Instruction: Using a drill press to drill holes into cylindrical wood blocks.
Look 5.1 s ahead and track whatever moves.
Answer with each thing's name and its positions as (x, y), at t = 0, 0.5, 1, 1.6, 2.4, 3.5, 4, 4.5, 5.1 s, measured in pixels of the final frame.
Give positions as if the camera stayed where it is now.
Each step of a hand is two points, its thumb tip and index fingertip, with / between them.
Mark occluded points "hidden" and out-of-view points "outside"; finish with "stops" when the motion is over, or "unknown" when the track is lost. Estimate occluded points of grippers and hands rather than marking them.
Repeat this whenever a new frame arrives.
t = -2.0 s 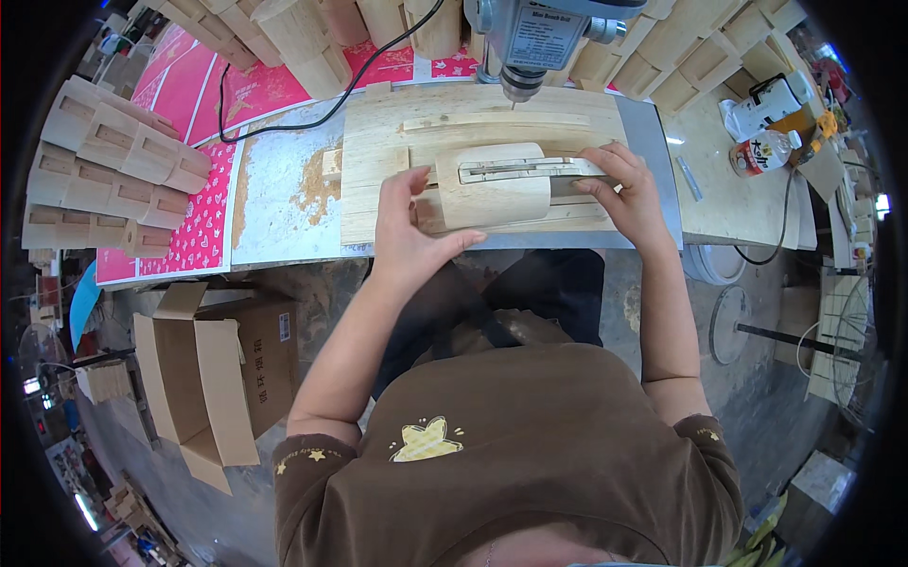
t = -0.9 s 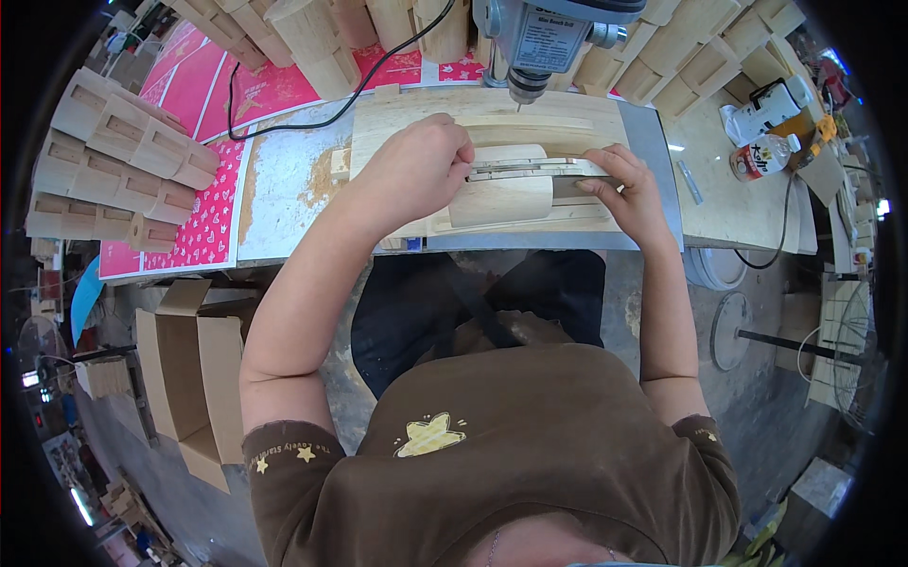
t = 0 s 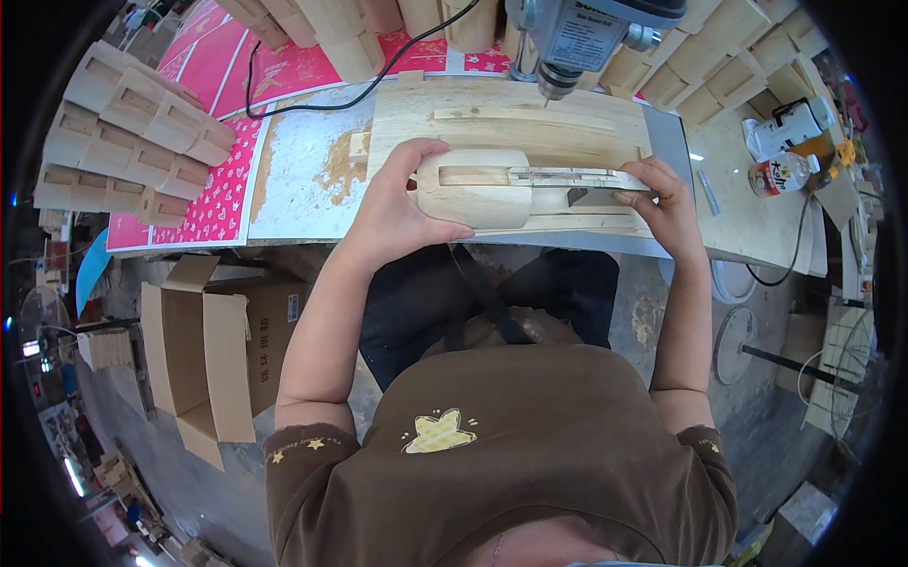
slotted cylindrical wood block: (474, 189) (359, 246) (296, 233) (449, 207) (517, 128) (509, 130) (545, 129) stops
wooden drilling jig with guide strip: (582, 196) (512, 243) (523, 240) (576, 204) (579, 137) (582, 140) (610, 144) stops
left hand: (466, 232)/(444, 149) (334, 306)/(300, 185) (280, 288)/(264, 205) (439, 257)/(408, 167) (499, 174)/(467, 133) (488, 175)/(467, 131) (516, 172)/(500, 128) (516, 174)/(501, 131) (526, 170)/(510, 132)
right hand: (623, 198)/(623, 173) (577, 241)/(573, 213) (612, 246)/(608, 218) (625, 206)/(621, 181) (598, 139)/(602, 114) (643, 123)/(639, 115) outside (653, 120)/(649, 121) outside

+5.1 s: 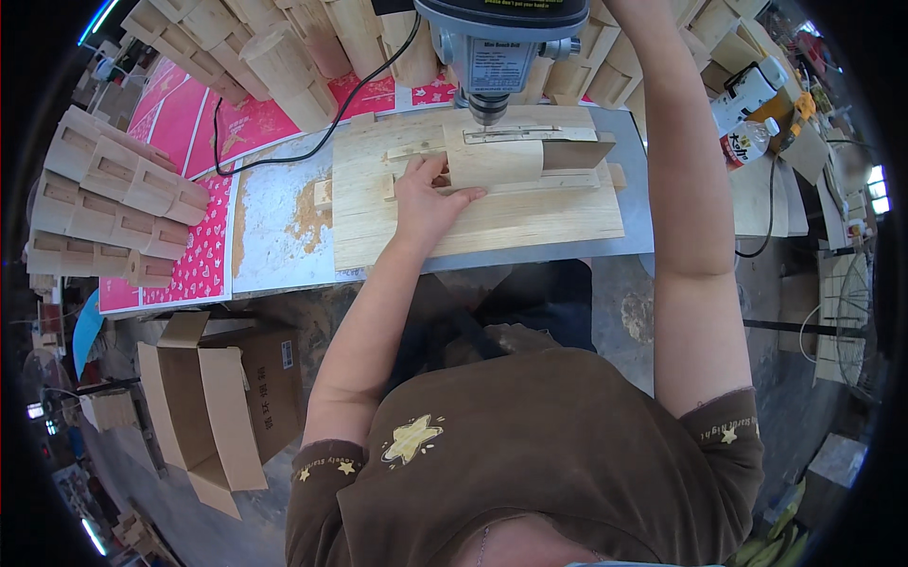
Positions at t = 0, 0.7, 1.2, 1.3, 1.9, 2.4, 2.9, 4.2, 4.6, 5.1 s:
slotted cylindrical wood block: (494, 153) (362, 208) (442, 207) (464, 192) (457, 158) (454, 159) (457, 158) (490, 155) (495, 155) (369, 203)
wooden drilling jig with guide strip: (559, 153) (513, 186) (510, 196) (527, 189) (517, 156) (522, 156) (526, 156) (555, 153) (558, 153) (519, 182)
drill press feed lever with red knob: hidden hidden hidden hidden hidden hidden (573, 80) (589, 66) hidden hidden
left hand: (478, 194)/(458, 160) (341, 213)/(338, 218) (410, 199)/(403, 214) (435, 206)/(418, 202) (437, 209)/(413, 166) (435, 207)/(414, 166) (436, 206)/(416, 165) (464, 202)/(443, 163) (471, 196)/(450, 166) (350, 223)/(339, 211)
right hand: outside (556, 177)/(561, 158) (541, 189)/(541, 165) (542, 186)/(542, 158) (535, 142)/(538, 100) outside (565, 134)/(562, 109) (611, 78)/(605, 68) outside (563, 176)/(566, 154)

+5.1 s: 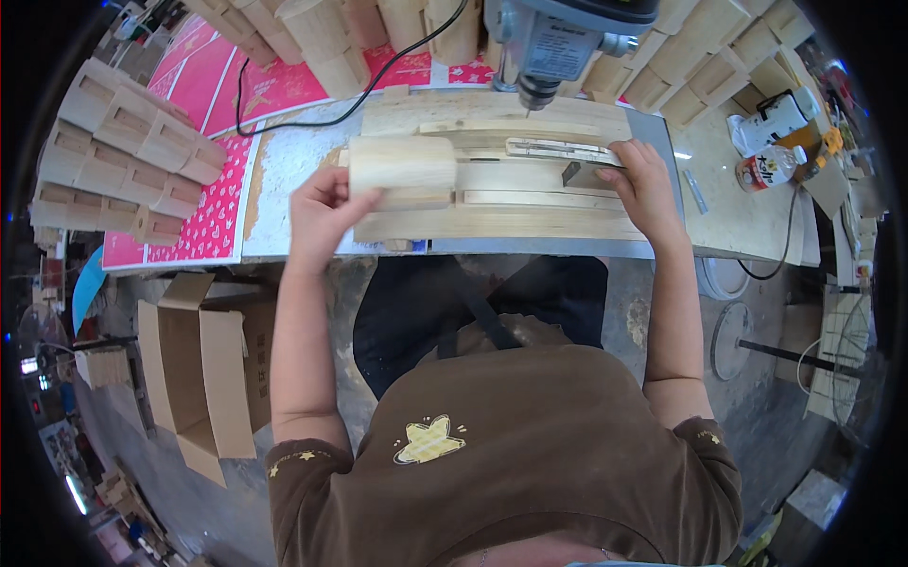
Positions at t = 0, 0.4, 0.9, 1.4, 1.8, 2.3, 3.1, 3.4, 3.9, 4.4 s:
slotted cylindrical wood block: (402, 172) (422, 193) (395, 186) (327, 222) (353, 195) (456, 171) (506, 142) (499, 139) stops
wooden drilling jig with guide strip: (556, 172) (532, 191) (529, 191) (568, 196) (568, 196) (548, 176) (568, 149) stops
left hand: (379, 190)/(369, 177) (387, 176)/(387, 196) (367, 182)/(363, 201) (290, 242)/(277, 240) (304, 192)/(312, 198) (421, 153)/(421, 174) (482, 203)/(458, 148) (469, 188)/(452, 142) stops
right hand: (600, 172)/(606, 151) (584, 185)/(589, 160) (575, 181)/(586, 153) (413, 209)/(425, 206) (509, 194)/(505, 150) (595, 175)/(603, 150) (582, 157)/(600, 122) (573, 150)/(594, 116) outside (630, 125)/(623, 108)

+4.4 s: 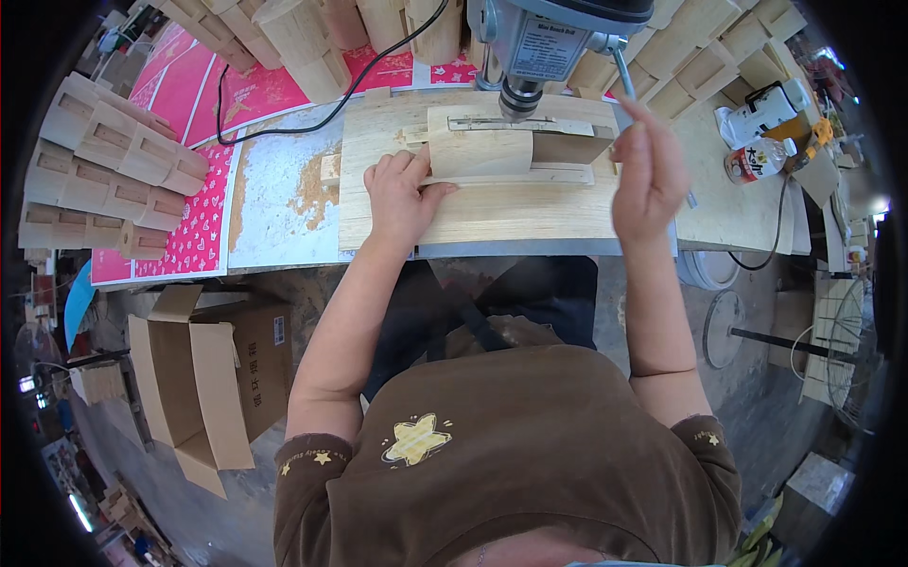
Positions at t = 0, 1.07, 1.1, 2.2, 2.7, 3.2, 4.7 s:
slotted cylindrical wood block: (480, 142) (514, 141) (513, 142) (517, 143) (319, 198) (226, 209) (109, 236)
wooden drilling jig with guide strip: (552, 147) (581, 148) (580, 149) (579, 150) (525, 205) (519, 200) (530, 205)
left hand: (449, 189)/(435, 148) (479, 187)/(468, 141) (480, 188)/(469, 142) (492, 185)/(477, 156) (294, 219)/(291, 203) (190, 246)/(210, 230) (179, 178)/(162, 182)
right hand: (620, 126)/(612, 108) (648, 106)/(634, 102) (638, 117)/(627, 112) (589, 142)/(594, 122) (595, 197)/(593, 175) (590, 197)/(590, 172) (595, 216)/(599, 188)

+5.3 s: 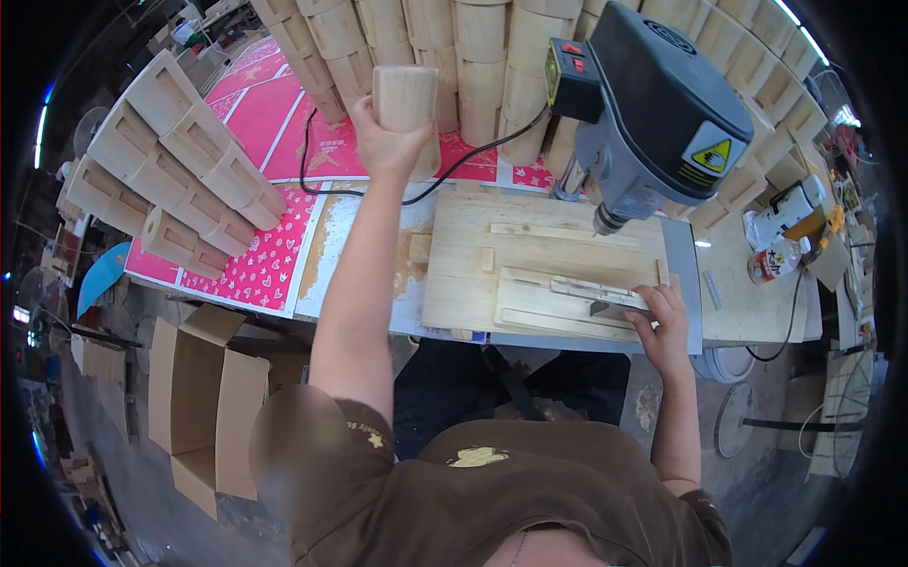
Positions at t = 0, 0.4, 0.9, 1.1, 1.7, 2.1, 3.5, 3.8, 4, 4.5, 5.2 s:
slotted cylindrical wood block: (406, 101) (459, 243) (474, 282) (473, 281) (477, 317) hidden (565, 369) stops
wooden drilling jig with guide strip: (579, 305) (583, 303) (590, 306) (590, 306) (594, 306) (592, 312) (615, 303) stops
left hand: (429, 123)/(370, 99) (453, 257)/(445, 216) (483, 277)/(481, 261) (484, 275)/(486, 259) (480, 277)/(477, 272) (546, 404)/(540, 360) (597, 375)/(597, 367) (688, 411)/(703, 399) (699, 390)/(723, 371) (712, 344)/(750, 337) (721, 342)/(758, 295)
right hand: (632, 316)/(638, 294) (632, 311)/(637, 287) (634, 308)/(640, 283) (634, 307)/(638, 283) (636, 307)/(642, 287) (638, 315)/(645, 293) (589, 450)/(601, 446) (548, 464)/(549, 454) (561, 455)/(558, 447) (579, 411)/(572, 414) (559, 377)/(544, 379)

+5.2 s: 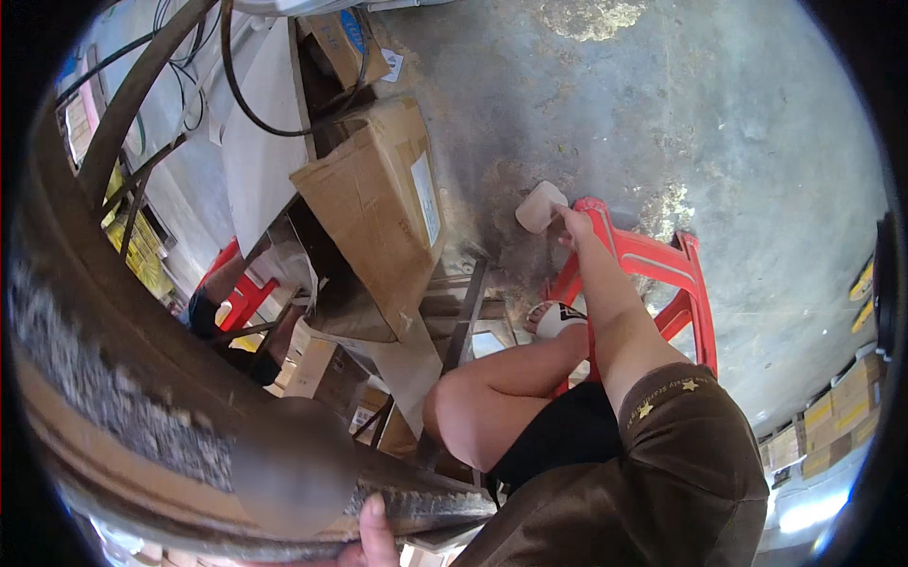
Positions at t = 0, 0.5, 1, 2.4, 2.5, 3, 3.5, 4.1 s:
slotted cylindrical wood block: (541, 207) (545, 210) (531, 204) outside outside outside (459, 554) (424, 546)
wooden drilling jig with guide strip: (431, 545) (431, 545) (431, 545) (431, 545) (431, 545) (431, 545) (438, 541) (412, 550)
right hand: (555, 201)/(561, 211) (550, 204)/(572, 214) (530, 192)/(558, 203) outside outside outside (423, 546)/(407, 546) (402, 536)/(380, 541)

